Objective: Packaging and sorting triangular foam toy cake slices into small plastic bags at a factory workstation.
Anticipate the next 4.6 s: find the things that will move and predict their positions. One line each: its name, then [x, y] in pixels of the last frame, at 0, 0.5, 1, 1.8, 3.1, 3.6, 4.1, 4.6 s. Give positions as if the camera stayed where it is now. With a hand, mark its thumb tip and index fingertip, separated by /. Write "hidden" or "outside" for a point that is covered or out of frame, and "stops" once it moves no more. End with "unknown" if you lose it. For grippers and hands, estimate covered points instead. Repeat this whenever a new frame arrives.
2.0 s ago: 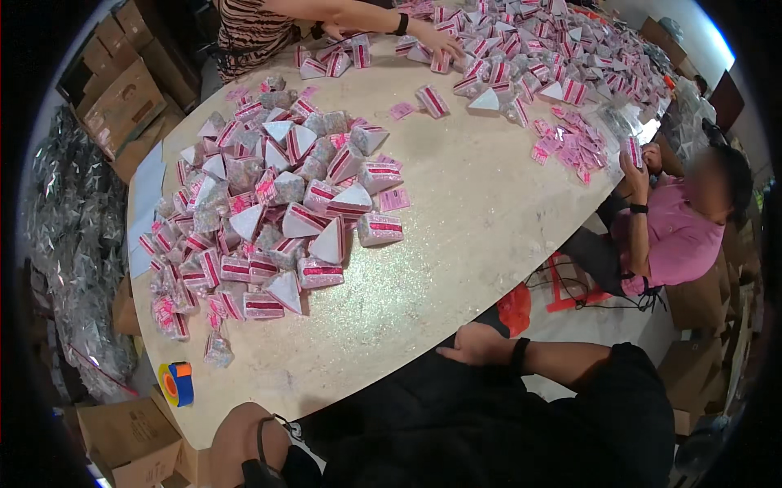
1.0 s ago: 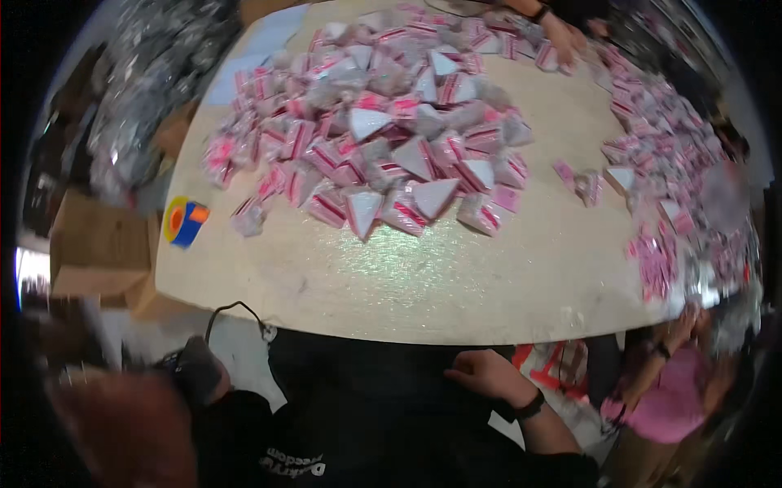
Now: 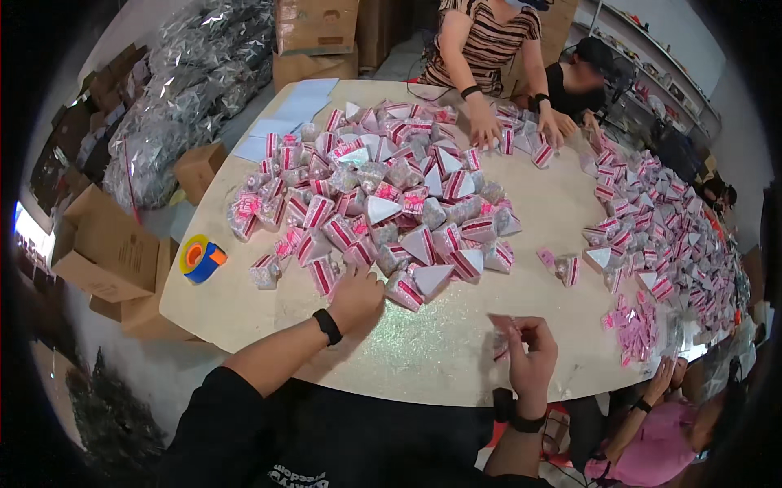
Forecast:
bagged foam cake slice: [501, 342] [430, 337] [410, 365] [379, 377] hidden hidden hidden hidden
bagged foam cake slice: [359, 254] [343, 260] [369, 324] [318, 333] hidden hidden hidden hidden
small cluster of bagged cake slices: [280, 256] [280, 256] [280, 256] [280, 256] [280, 256] [277, 252] [280, 247] [317, 232]
left hand: [378, 300]/[374, 293] [353, 289]/[351, 275] [360, 319]/[368, 295] [296, 305]/[337, 306] [397, 355]/[399, 346] [281, 243]/[276, 231] [287, 235]/[281, 223] [296, 225]/[295, 206]
right hand: [511, 327]/[514, 325] [450, 349]/[456, 344] [418, 365]/[420, 356] [391, 364]/[388, 358] [421, 345]/[426, 332] [431, 348]/[433, 345] [443, 352]/[444, 351] [434, 350]/[436, 346]

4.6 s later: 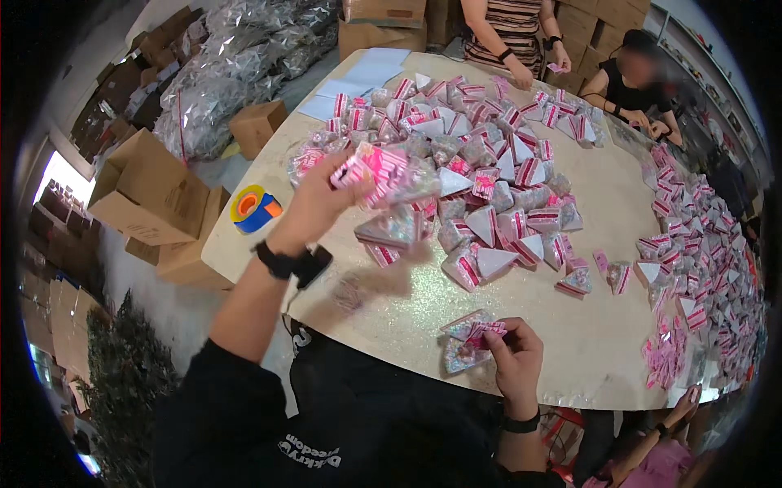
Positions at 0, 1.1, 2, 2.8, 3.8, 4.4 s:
bunch of bagged cake slices: [472, 340] [485, 335] [461, 336] [440, 353] [433, 342] [428, 343]
small cluster of bagged cake slices: [389, 195] [465, 297] hidden hidden hidden hidden
left hand: [368, 185]/[367, 166] [463, 328]/[469, 315] [458, 360]/[470, 336] [449, 347]/[453, 321] [438, 347]/[442, 320] [443, 348]/[450, 333]
right hand: [487, 333]/[489, 330] [510, 329]/[516, 326] [481, 367]/[483, 357] [461, 337]/[472, 330] [447, 341]/[453, 316] [441, 351]/[438, 312]

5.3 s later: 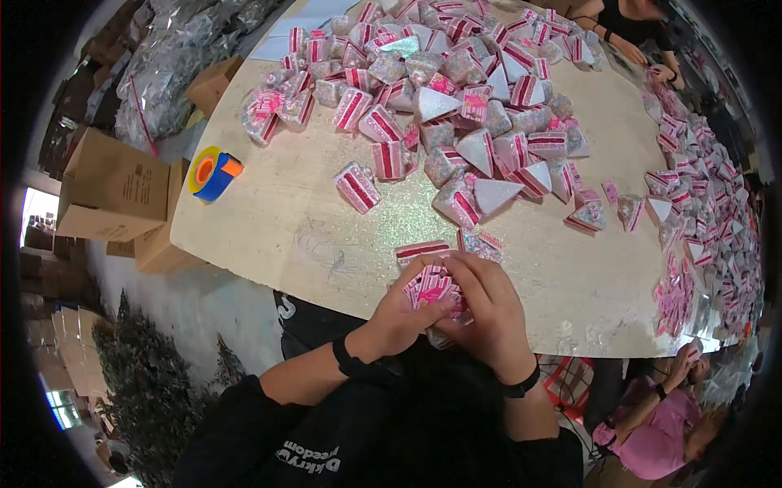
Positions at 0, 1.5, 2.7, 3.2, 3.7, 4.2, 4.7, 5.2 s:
bunch of bagged cake slices: [433, 290] [436, 304] [413, 294] [412, 290] [425, 300] [408, 300] [418, 314] [433, 309]
bagged foam cake slice: [480, 246] [480, 246] [464, 255] [471, 269] hidden hidden hidden hidden
left hand: [451, 301]/[449, 261] [465, 298]/[475, 286] [449, 316]/[452, 312] [445, 288]/[441, 273] [458, 306]/[460, 278] [444, 292]/[454, 281] [447, 294]/[459, 287] [446, 279]/[446, 300]
right hand: [441, 315]/[448, 259] [444, 322]/[446, 269] [482, 244]/[480, 241] [492, 272]/[501, 260] [457, 306]/[458, 291] [437, 323]/[431, 277] [437, 323]/[434, 277] [586, 187]/[605, 177]

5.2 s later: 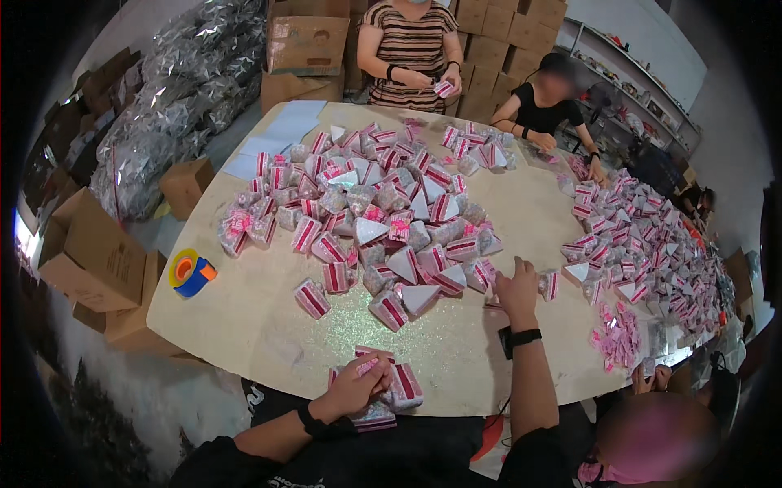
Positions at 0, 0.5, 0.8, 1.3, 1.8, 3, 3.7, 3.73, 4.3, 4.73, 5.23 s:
bunch of bagged cake slices: [376, 386] [373, 384] [380, 374] [369, 369] [372, 379] [364, 363] [369, 372] [370, 372] [360, 394] [325, 405] [225, 402]
bagged foam cake slice: [501, 293] [498, 323] [460, 373] hidden hidden hidden hidden hidden hidden hidden hidden
left hand: [384, 362]/[386, 378] [392, 367]/[400, 372] [405, 368]/[406, 362] [395, 375]/[394, 364] [391, 381]/[393, 362] [413, 384]/[397, 340] [410, 389]/[407, 347] [410, 388]/[408, 347] [406, 399]/[410, 374] [326, 387]/[339, 364] [238, 383]/[247, 380]
right hand: [498, 275]/[514, 263] [504, 311]/[502, 305] [478, 352]/[479, 336] [393, 393]/[396, 356] [390, 399]/[382, 356] [390, 390]/[403, 364] [397, 391]/[399, 368] [397, 392]/[397, 366] [385, 413]/[383, 377] [346, 386]/[339, 357] [335, 397]/[324, 364]

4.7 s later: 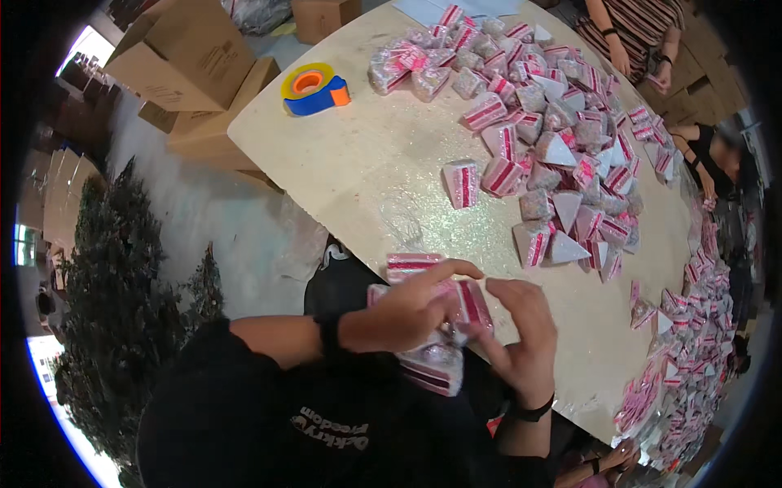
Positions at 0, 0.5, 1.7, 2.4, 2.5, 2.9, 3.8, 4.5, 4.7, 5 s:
bunch of bagged cake slices: [430, 320] [303, 262] [365, 266] [431, 272] [449, 284] [480, 287] [486, 323] [472, 309] [465, 300] [467, 301]
left hand: [446, 301]/[473, 282] [334, 246]/[345, 245] [388, 242]/[392, 235] [446, 248]/[450, 243] [464, 259]/[470, 255] [492, 280]/[499, 276] [504, 357]/[510, 347] [494, 338]/[493, 333] [487, 329]/[488, 322] [492, 314]/[490, 312]
right hand: [479, 319]/[496, 284] [425, 303]/[435, 261] [502, 399]/[524, 381] [509, 394]/[513, 386] [507, 392]/[511, 385] [511, 389]/[516, 389] [502, 361]/[509, 353] [497, 348]/[509, 335] [498, 341]/[508, 332] [514, 343]/[524, 333]

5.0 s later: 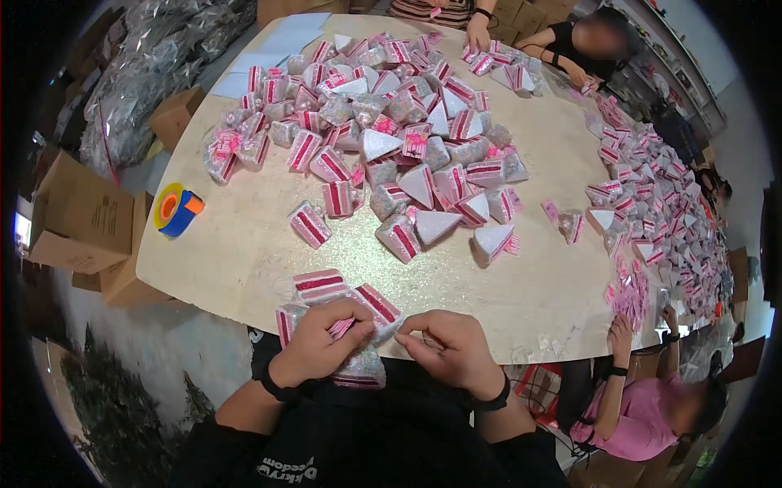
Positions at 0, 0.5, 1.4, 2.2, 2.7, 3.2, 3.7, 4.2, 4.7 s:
bunch of bagged cake slices: [340, 327] [400, 330] [401, 322] [404, 314] [403, 317] [406, 325] [410, 338] [401, 339] [406, 328]
left hand: [369, 327]/[369, 325] [393, 267]/[431, 297] [399, 328]/[446, 280] [427, 408]/[454, 320] [437, 416]/[461, 333] [434, 422]/[474, 327] [411, 364]/[420, 340] [399, 338]/[398, 336] [407, 336]/[405, 333]
right hand: [402, 341]/[404, 329] [426, 333]/[432, 325] [426, 333]/[430, 323] [430, 355]/[442, 348] [428, 370]/[446, 362] [427, 375]/[443, 358] [430, 367]/[439, 360] [416, 356]/[422, 342] [411, 343]/[411, 330]

